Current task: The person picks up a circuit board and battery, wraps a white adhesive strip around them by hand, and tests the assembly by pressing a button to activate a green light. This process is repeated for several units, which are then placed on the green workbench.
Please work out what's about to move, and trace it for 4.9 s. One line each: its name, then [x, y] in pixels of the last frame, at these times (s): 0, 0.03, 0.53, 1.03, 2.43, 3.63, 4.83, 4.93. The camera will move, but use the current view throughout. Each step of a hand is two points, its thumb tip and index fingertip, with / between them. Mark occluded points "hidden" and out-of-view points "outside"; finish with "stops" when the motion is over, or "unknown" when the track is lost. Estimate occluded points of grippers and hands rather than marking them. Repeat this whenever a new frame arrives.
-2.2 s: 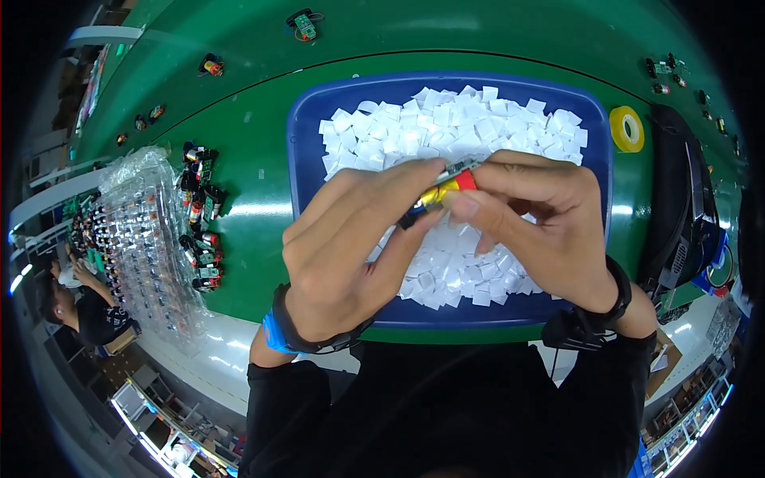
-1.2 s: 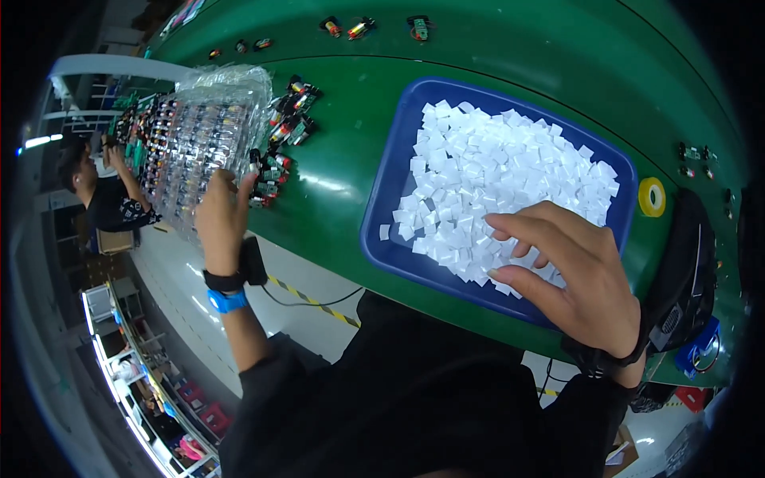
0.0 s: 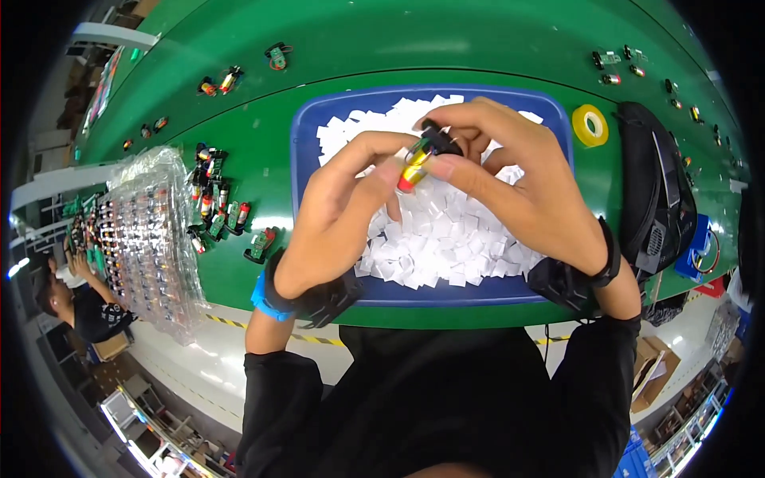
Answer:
battery and circuit board assembly: [421, 158] [422, 161] [421, 191] [405, 166] [399, 151] [410, 166] [392, 182] [386, 185]
left hand: [387, 161]/[413, 151] [394, 167]/[416, 152] [398, 194]/[411, 186] [396, 177]/[407, 176] [374, 145]/[403, 193] [402, 177]/[407, 158] [394, 171]/[413, 155] [398, 189]/[415, 166]
right hand: [443, 168]/[435, 121] [442, 172]/[431, 127] [439, 182]/[412, 155] [436, 195]/[436, 155] [455, 185]/[442, 164] [454, 175]/[434, 147] [444, 189]/[426, 175] [444, 191]/[425, 177]

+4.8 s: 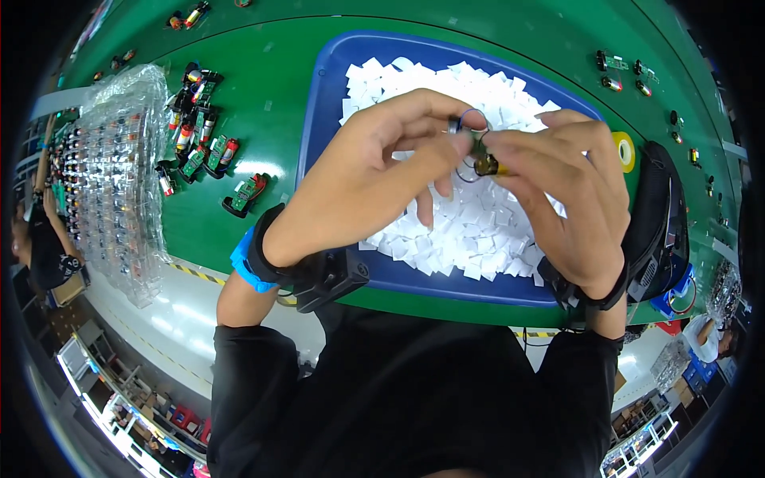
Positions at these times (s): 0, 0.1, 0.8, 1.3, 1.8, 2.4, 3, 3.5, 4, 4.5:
battery and circuit board assembly: [480, 155] [470, 157] [482, 146] [488, 143] [493, 165] [485, 165] hidden hidden outside outside
battery and circuit board assembly: [610, 71] [610, 71] [610, 71] [610, 71] [610, 71] [610, 71] [610, 71] [608, 76] [535, 137] [487, 104]
left hand: [461, 139]/[475, 126] [457, 162]/[472, 139] [479, 180]/[481, 128] [466, 175]/[469, 112] [457, 183]/[485, 125] [469, 177]/[472, 148] [536, 11]/outside [556, 72]/[547, 36] [460, 113]/[456, 119] [474, 154]/[468, 119]
right hand: [503, 174]/[506, 157] [501, 177]/[502, 158] [514, 177]/[522, 158] [499, 181]/[517, 148] [495, 195]/[499, 164] [499, 190]/[513, 147] [536, 184]/[551, 180] [586, 121]/[621, 98] [541, 192]/[547, 161] [500, 158]/[513, 142]

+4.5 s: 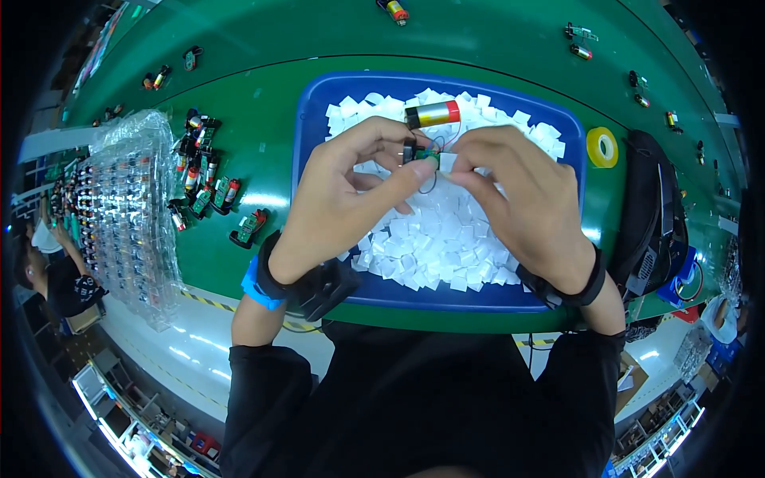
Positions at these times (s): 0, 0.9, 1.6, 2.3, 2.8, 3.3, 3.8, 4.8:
battery and circuit board assembly: [428, 134] [442, 182] [436, 193] [424, 163] [438, 172] [429, 186] [284, 34] [277, 29]
battery and circuit board assembly: [249, 227] [249, 227] [249, 227] [249, 227] [249, 227] [249, 227] [249, 227] [423, 167]
left hand: [433, 177]/[428, 145] [412, 183]/[416, 166] [421, 182]/[442, 168] [429, 193]/[430, 141] [421, 200]/[416, 144] [432, 201]/[434, 168] [284, 27]/[273, 34] [406, 198]/[432, 139]
right hand: [462, 176]/[469, 160] [455, 194]/[462, 171] [457, 207]/[454, 182] [467, 199]/[491, 165] [451, 203]/[453, 171] [451, 209]/[444, 176] [479, 175]/[466, 124] [470, 204]/[472, 190]

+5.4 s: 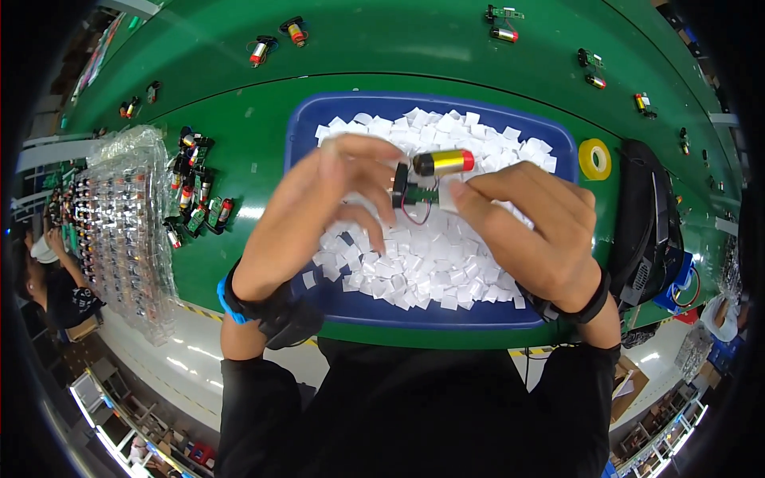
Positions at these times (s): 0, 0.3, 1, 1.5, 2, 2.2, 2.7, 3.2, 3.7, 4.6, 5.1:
battery and circuit board assembly: [430, 177] [424, 174] [426, 180] [431, 174] [424, 205] [421, 225] [416, 224] [424, 209] [424, 200] [428, 199] [407, 206]
left hand: [387, 193]/[385, 136] [403, 206]/[411, 161] [401, 219]/[407, 155] [415, 221]/[414, 161] [416, 235]/[415, 189] [403, 214]/[406, 204] [400, 204]/[409, 212] [407, 191]/[426, 182] [410, 221]/[430, 182] [432, 228]/[439, 180] [416, 225]/[416, 170]
right hand: [475, 203]/[468, 192] [461, 205]/[458, 191] [452, 212]/[459, 195] [460, 189]/[465, 174] [462, 213]/[451, 188] [457, 230]/[445, 211] [445, 235]/[443, 223] [451, 225]/[447, 215] [463, 220]/[445, 205] [460, 226]/[462, 201] [443, 237]/[446, 207]

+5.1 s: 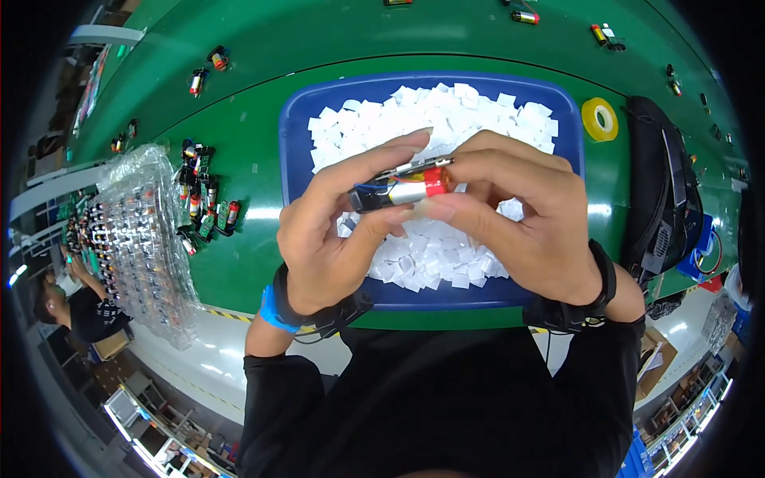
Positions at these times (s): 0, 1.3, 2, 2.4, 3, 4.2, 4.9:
battery and circuit board assembly: [402, 188] hidden [213, 61] stops
battery and circuit board assembly: [398, 2] outside [418, 153] [392, 159] [388, 161] [371, 195] [382, 180]
left hand: [407, 205]/[397, 149] outside [402, 177]/[400, 185] [370, 157]/[405, 179] [396, 183]/[391, 167] [414, 211]/[432, 177] [401, 205]/[397, 146]
right hand: [434, 215]/[434, 183] [451, 215]/[451, 160] [458, 181]/[456, 159] [466, 199]/[452, 181] [482, 120]/[478, 102] [440, 203]/[433, 193] [430, 218]/[435, 171]

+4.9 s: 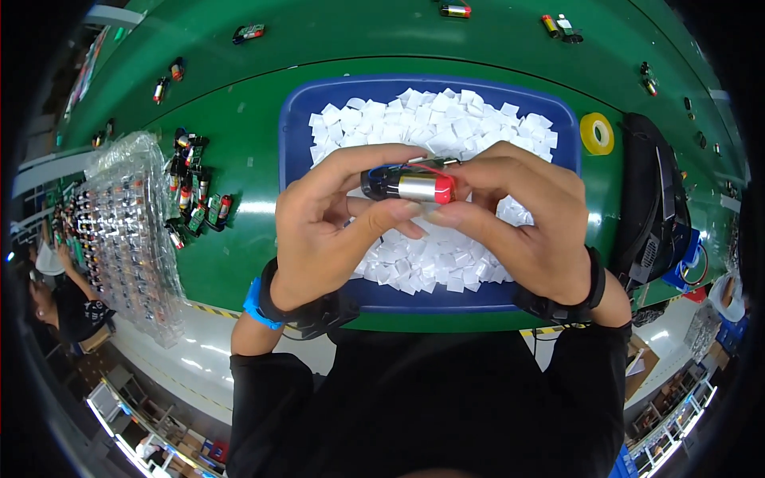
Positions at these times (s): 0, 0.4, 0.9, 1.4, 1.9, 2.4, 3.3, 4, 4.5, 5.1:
battery and circuit board assembly: [410, 183] [422, 184] [420, 191] [438, 198] hidden hidden [317, 0] hidden hidden hidden
battery and circuit board assembly: [454, 10] [454, 10] [454, 10] [454, 10] [454, 10] outside [416, 167] [414, 182] [409, 203] [409, 196]
left hand: [408, 207]/[407, 148] [410, 211]/[407, 152] [412, 207]/[411, 161] [413, 200]/[426, 191] outside [413, 2]/outside [343, 126]/[403, 188] [398, 189]/[396, 186] [381, 170]/[413, 171] [407, 216]/[431, 181]
right hand: [437, 221]/[445, 175] [434, 216]/[432, 180] [436, 207]/[429, 194] [440, 220]/[441, 179] [450, 186]/[455, 82] [480, 148]/[488, 90] [479, 222]/[461, 189] [466, 160]/[454, 113] [448, 212]/[442, 182] [454, 206]/[445, 189]

